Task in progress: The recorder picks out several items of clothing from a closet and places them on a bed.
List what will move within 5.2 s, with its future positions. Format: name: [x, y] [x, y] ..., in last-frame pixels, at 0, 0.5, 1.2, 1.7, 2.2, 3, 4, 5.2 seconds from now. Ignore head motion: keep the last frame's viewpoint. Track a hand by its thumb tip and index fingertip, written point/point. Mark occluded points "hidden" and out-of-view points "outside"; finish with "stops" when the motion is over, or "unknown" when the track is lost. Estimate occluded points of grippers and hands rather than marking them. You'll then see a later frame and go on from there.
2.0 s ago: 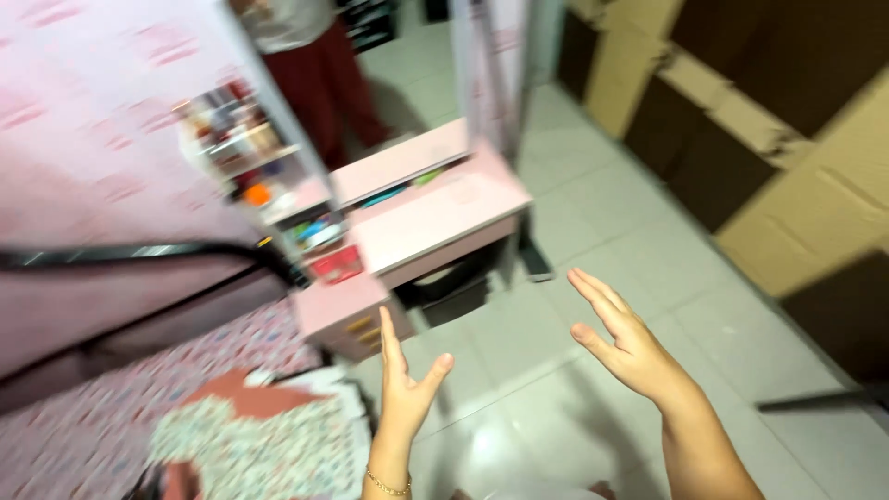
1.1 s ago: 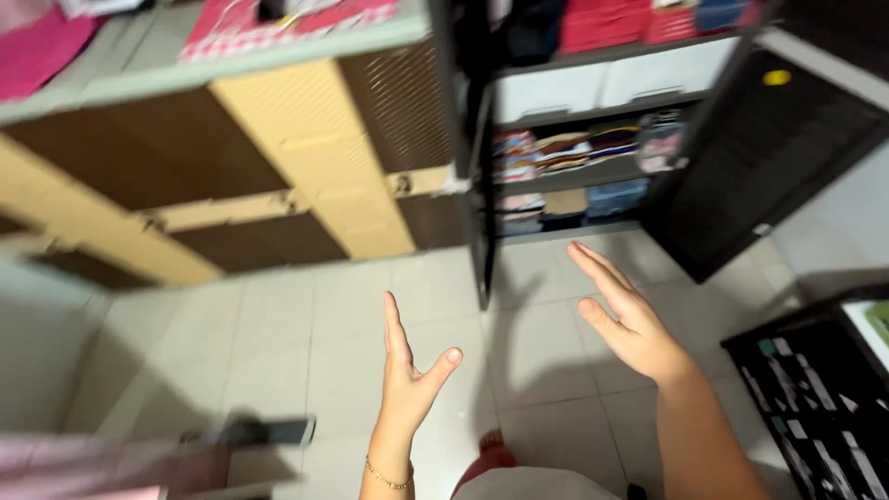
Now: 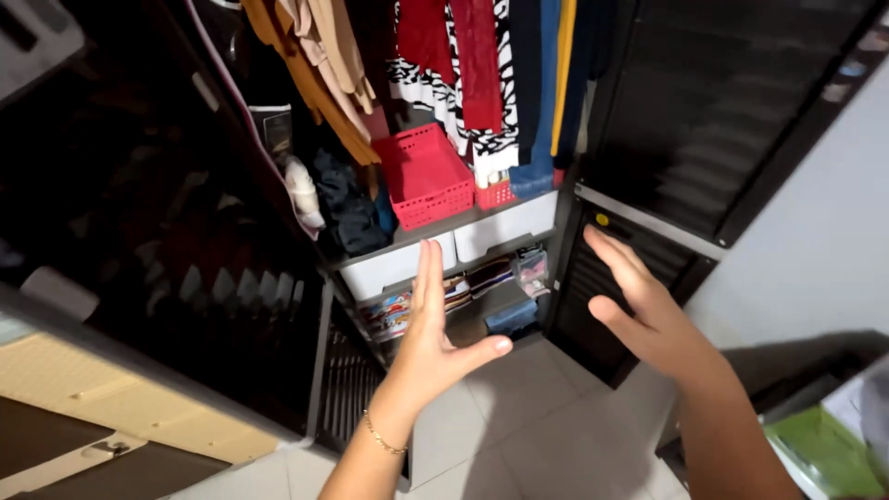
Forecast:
bunch of hangered clothes with red top in front: [458, 72] [458, 72] [458, 72] [458, 72] [458, 72] [417, 5] outside outside
left hand: [510, 348]/[432, 244] [510, 244]/[437, 162] [489, 101]/[434, 13] outside outside outside outside outside
right hand: [590, 306]/[588, 239] [576, 217]/[572, 155] [523, 57]/[529, 5] outside outside outside outside outside

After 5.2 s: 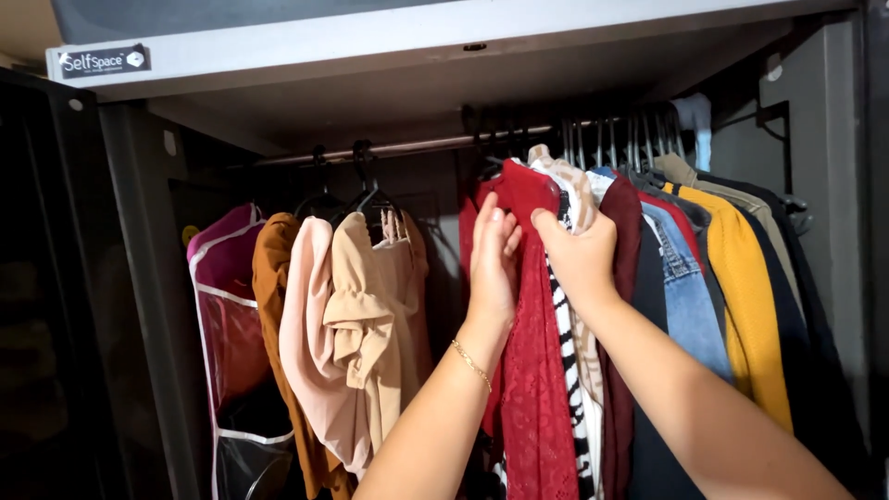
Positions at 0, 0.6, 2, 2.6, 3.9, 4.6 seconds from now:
bunch of hangered clothes with red top in front: [542, 340] [556, 373] outside outside hidden hidden
left hand: [494, 215]/[497, 193] [499, 248]/[513, 246] outside/[723, 475] outside unknown
right hand: [539, 212]/[549, 171] [572, 265]/[588, 222] outside outside unknown

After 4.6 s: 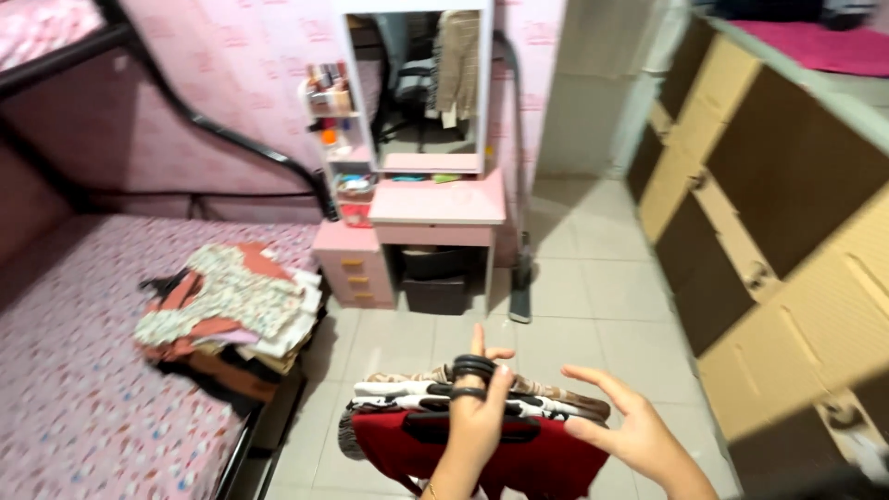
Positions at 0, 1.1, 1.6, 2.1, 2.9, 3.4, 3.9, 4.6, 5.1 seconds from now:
bunch of hangered clothes with red top in front: [479, 431] [401, 352] [302, 318] [252, 287] [212, 253] [199, 263] [212, 284] [215, 283] [225, 271]
left hand: [505, 370]/[477, 326] [403, 294]/[348, 277] [291, 266]/[234, 253] [240, 250]/[190, 235] [198, 229]/[149, 213] [147, 259]/[127, 257] [158, 273]/[141, 273] [187, 298]/[152, 281] [216, 240]/[179, 238]
right hand: [568, 424]/[565, 375] [403, 318]/[404, 301] [306, 291]/[302, 276] [256, 267]/[252, 257] [199, 232]/[194, 222] [176, 231]/[166, 219] [184, 249]/[174, 235] [220, 240]/[213, 223] [251, 202]/[253, 186]

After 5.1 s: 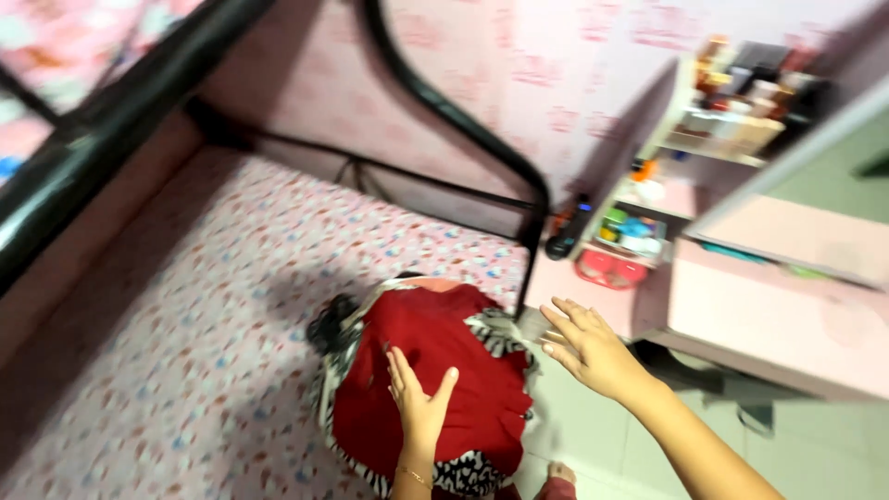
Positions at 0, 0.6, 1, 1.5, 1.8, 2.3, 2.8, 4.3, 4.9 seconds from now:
left hand: [455, 371]/[394, 345] [611, 409]/[552, 344] outside/[856, 476] outside outside unknown
right hand: [545, 351]/[544, 309] [850, 499]/[866, 437] outside outside unknown

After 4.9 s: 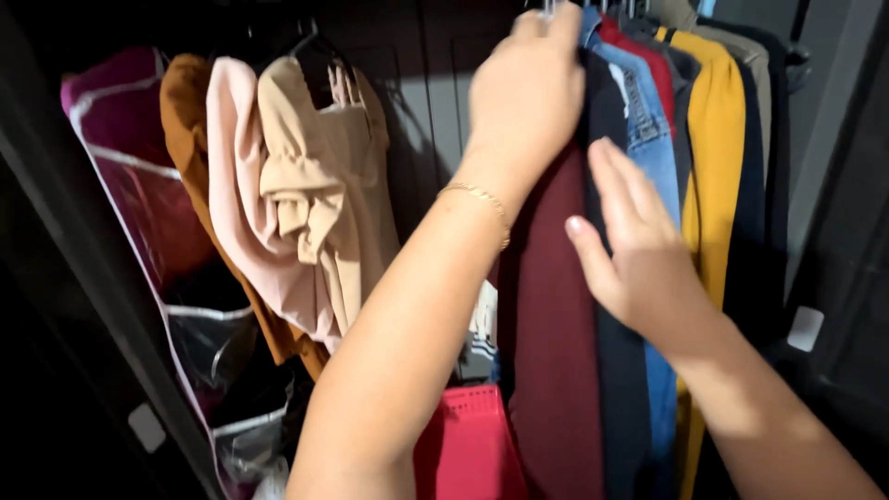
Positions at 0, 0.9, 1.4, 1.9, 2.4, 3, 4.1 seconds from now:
maroon long-sleeved top on hanger: [549, 292] [317, 254] [341, 218] stops
black logo shirt and striped top on gray hangers: [620, 361] [620, 361] [620, 361] [620, 361] [620, 361] [530, 269] [527, 267]
left hand: [571, 55]/[561, 20] [221, 73]/[211, 61] [449, 173]/[409, 107] [584, 152]/[555, 107] [548, 143]/[544, 112] [500, 147]/[503, 118] [502, 156]/[504, 122]
right hand: [577, 221]/[602, 146] [462, 228]/[465, 167] [506, 206]/[515, 144] [602, 140]/[641, 68] [573, 127]/[594, 78] [495, 132]/[518, 90] [503, 101]/[540, 98]

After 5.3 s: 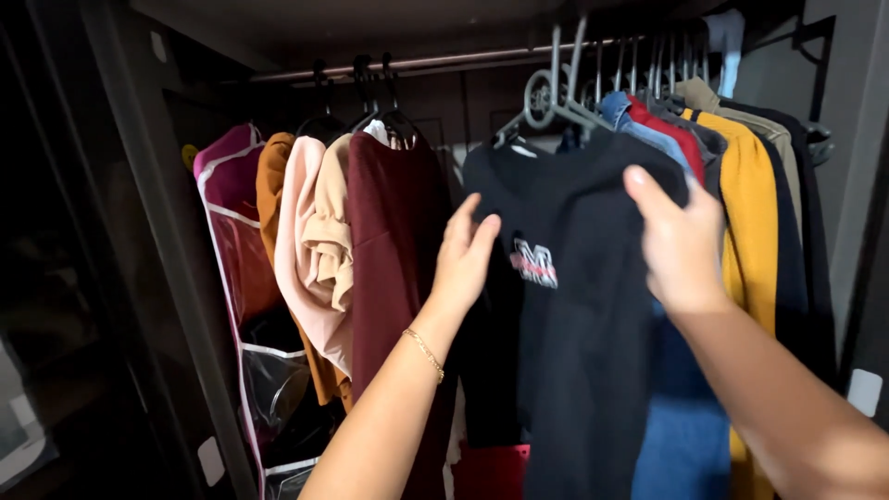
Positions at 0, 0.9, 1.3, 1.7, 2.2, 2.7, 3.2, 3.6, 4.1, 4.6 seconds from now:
black logo shirt and striped top on gray hangers: [576, 306] [608, 435] outside outside outside outside hidden hidden hidden hidden
left hand: [495, 220]/[476, 197] [422, 332]/[438, 326] [339, 466]/[355, 443] outside outside unknown
right hand: [635, 176]/[631, 162] [741, 312]/[710, 309] [681, 374]/[651, 374] [603, 462]/[567, 472] outside outside outside unknown

